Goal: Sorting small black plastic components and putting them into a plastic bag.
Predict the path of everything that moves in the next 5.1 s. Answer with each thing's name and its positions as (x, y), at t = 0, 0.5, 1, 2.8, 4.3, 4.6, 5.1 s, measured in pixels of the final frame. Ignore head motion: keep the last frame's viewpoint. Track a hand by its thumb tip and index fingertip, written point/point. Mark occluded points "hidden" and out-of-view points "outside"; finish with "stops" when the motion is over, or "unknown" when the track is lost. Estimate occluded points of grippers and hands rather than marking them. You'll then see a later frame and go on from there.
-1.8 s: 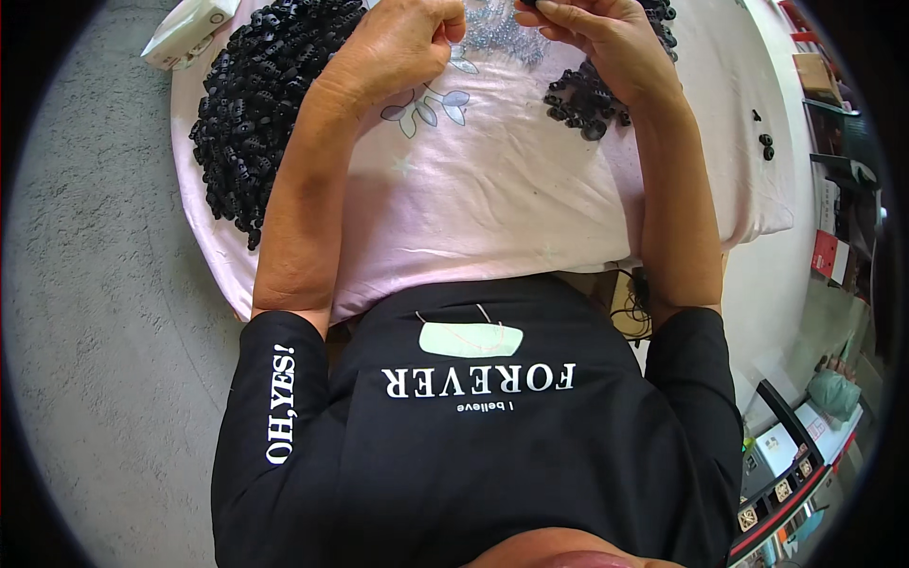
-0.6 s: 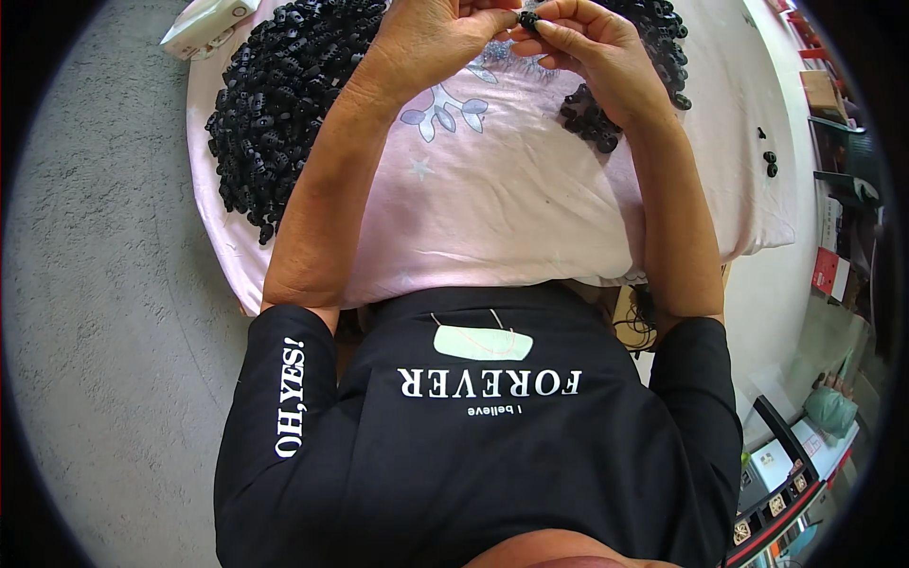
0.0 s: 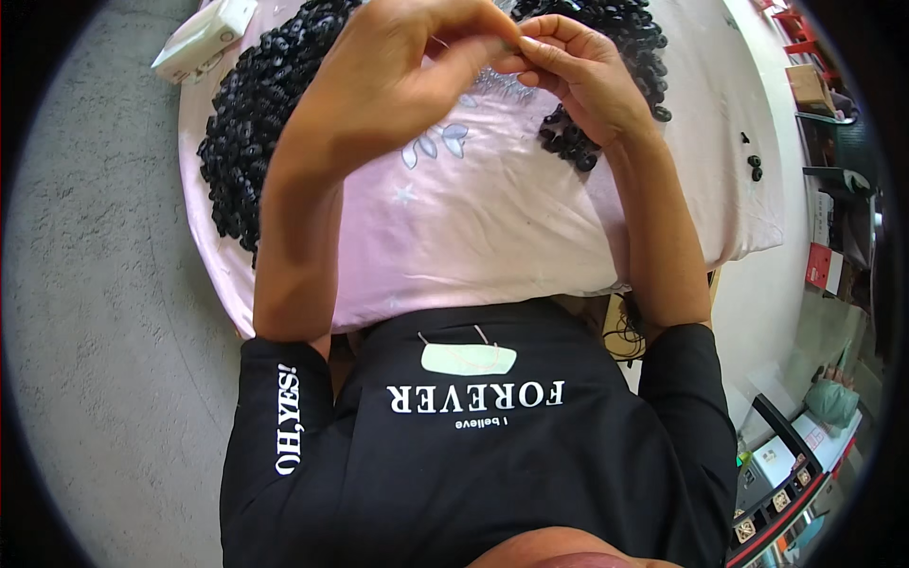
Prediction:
black plastic clip: (514, 47) (508, 32) (533, 30) (567, 8) (592, 2) stops
left hand: (493, 53)/(516, 35) outside outside (527, 88)/(541, 74) (496, 43)/(507, 26) (513, 35)/(532, 22) (517, 71)/(515, 26)
right hand: (522, 36)/(505, 31) (524, 32)/(501, 22) (549, 30)/(528, 17) (577, 9)/outside (604, 6)/outside stops

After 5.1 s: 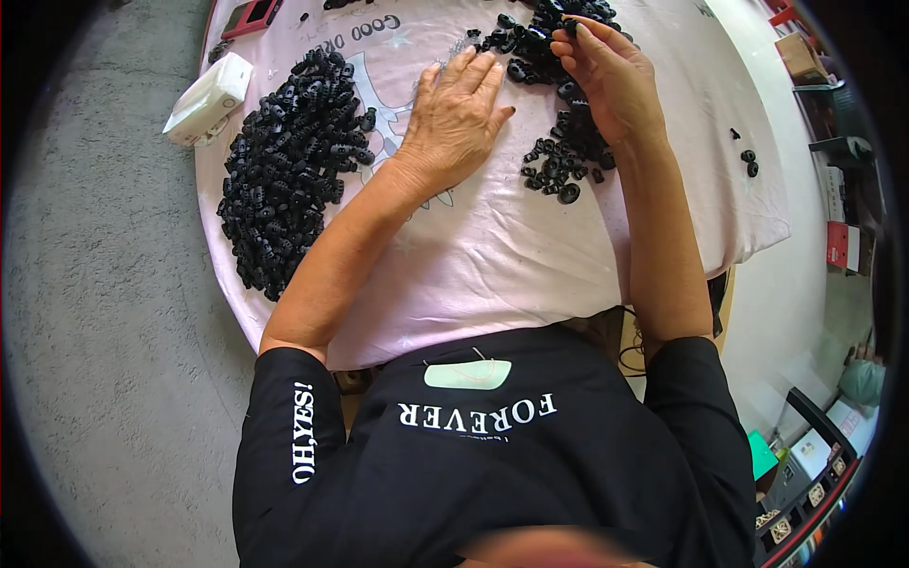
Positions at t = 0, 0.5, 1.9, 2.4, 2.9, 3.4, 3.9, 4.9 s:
black plastic clip: (570, 26) (568, 24) (574, 25) (570, 22) (569, 24) (562, 27) (566, 25) (550, 38)
black oval plastic component: hidden hidden (500, 62) (475, 94) (487, 106) (499, 118) stops
left hand: (505, 108)/(497, 64) (523, 136)/(495, 70) (500, 70)/(503, 51) (488, 108)/(477, 85) (510, 124)/(497, 88) (506, 87)/(477, 50) (483, 71)/(470, 46) (482, 61)/(489, 49)
right hand: (583, 30)/(569, 21) (584, 29)/(570, 22) (586, 26)/(572, 18) (582, 23)/(568, 16) (583, 25)/(566, 18) (576, 30)/(560, 22) (580, 28)/(564, 20) (564, 38)/(546, 26)

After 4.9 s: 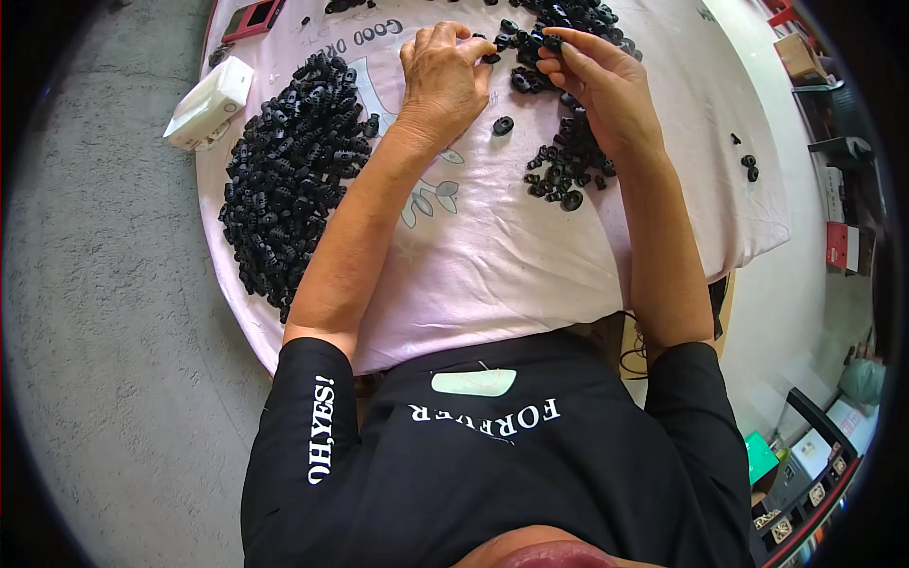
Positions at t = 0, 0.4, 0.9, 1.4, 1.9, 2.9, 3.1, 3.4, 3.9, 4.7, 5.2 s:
black plastic clip: (552, 44) (553, 42) (544, 49) (518, 60) (517, 60) (507, 67) (514, 66) (508, 76) (506, 92) (359, 61) hidden
left hand: (484, 66)/(491, 54) (483, 76)/(491, 59) (491, 73)/(488, 62) (502, 65)/(498, 58) (502, 68)/(499, 60) (495, 72)/(491, 71) (503, 77)/(501, 59) (508, 95)/(512, 61) (510, 118)/(515, 80) (377, 73)/(364, 57) (407, 124)/(404, 93)
right hand: (566, 44)/(548, 31) (567, 44)/(547, 30) (558, 49)/(539, 35) (531, 59)/(511, 48) (530, 58)/(509, 46) (513, 65)/(494, 54) (520, 62)/(498, 51) (523, 66)/(499, 44) (511, 79)/(488, 56) (511, 92)/(508, 84) (507, 135)/(506, 114)

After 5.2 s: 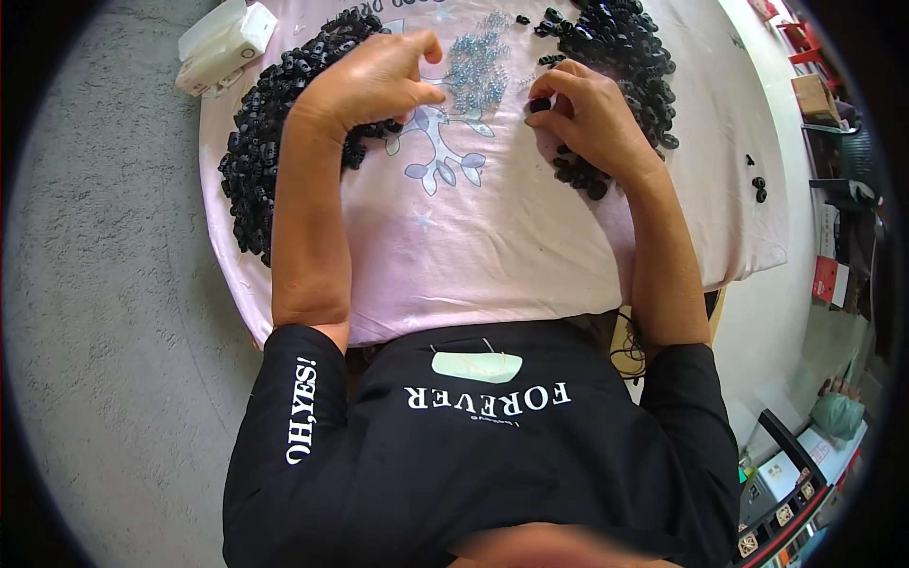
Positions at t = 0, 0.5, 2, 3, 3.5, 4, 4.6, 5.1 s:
black oval plastic component: (540, 105) (533, 96) (555, 68) (555, 66) (567, 63) (563, 61) (561, 60) (570, 56)
left hand: (436, 91)/(435, 61) (467, 81)/(467, 37) (506, 29)/(514, 9) (496, 56)/(519, 54) (501, 59)/(527, 55) (487, 54)/(511, 50) (487, 53)/(506, 53) (501, 65)/(509, 61)
right hand: (535, 118)/(537, 97) (536, 108)/(525, 88) (566, 77)/(553, 59) (561, 75)/(554, 54) (570, 74)/(567, 55) (570, 66)/(568, 51) (567, 62)/(552, 48) (580, 55)/(558, 44)

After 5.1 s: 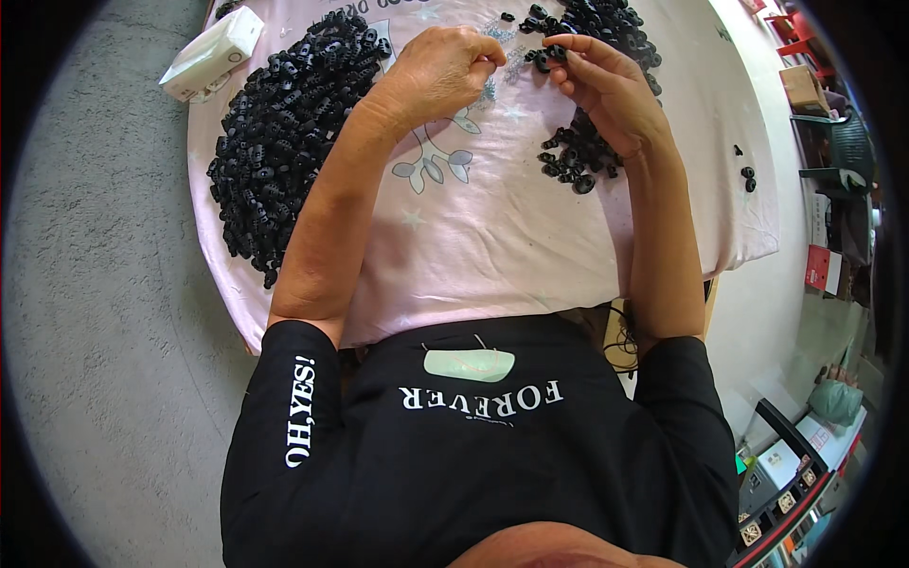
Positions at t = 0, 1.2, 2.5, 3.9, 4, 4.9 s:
black oval plastic component: (555, 53) (557, 54) (586, 32) (555, 46) (548, 49) (544, 48)
left hand: (488, 63)/(496, 59) (512, 46)/(512, 45) (508, 65)/(523, 61) (521, 45)/(515, 42) (526, 45)/(521, 43) (526, 48)/(528, 47)
right hand: (566, 52)/(544, 42) (564, 49)/(544, 44) (600, 35)/(581, 24) (566, 47)/(553, 40) (559, 49)/(546, 43) (556, 49)/(541, 42)

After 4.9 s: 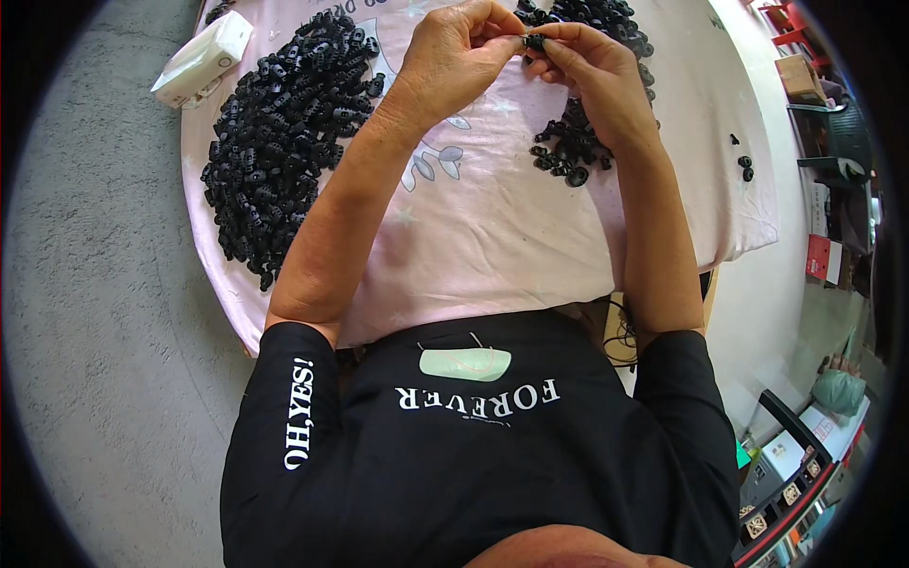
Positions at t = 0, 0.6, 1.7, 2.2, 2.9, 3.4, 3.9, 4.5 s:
black oval plastic component: (534, 41) (528, 45) (539, 32) (533, 32) (533, 39) (542, 34) (540, 45) (476, 5)
left hand: (515, 41)/(518, 40) (511, 35)/(511, 35) (517, 28)/(513, 28) (524, 27)/(530, 27) (512, 39)/(517, 37) (536, 47)/(532, 36) (554, 68)/(544, 29) (495, 19)/(478, 3)
right hand: (546, 42)/(530, 35) (540, 44)/(523, 34) (556, 32)/(537, 20) (546, 33)/(530, 21) (544, 39)/(531, 27) (560, 28)/(536, 12) (553, 33)/(531, 12) (586, 21)/(566, 9)

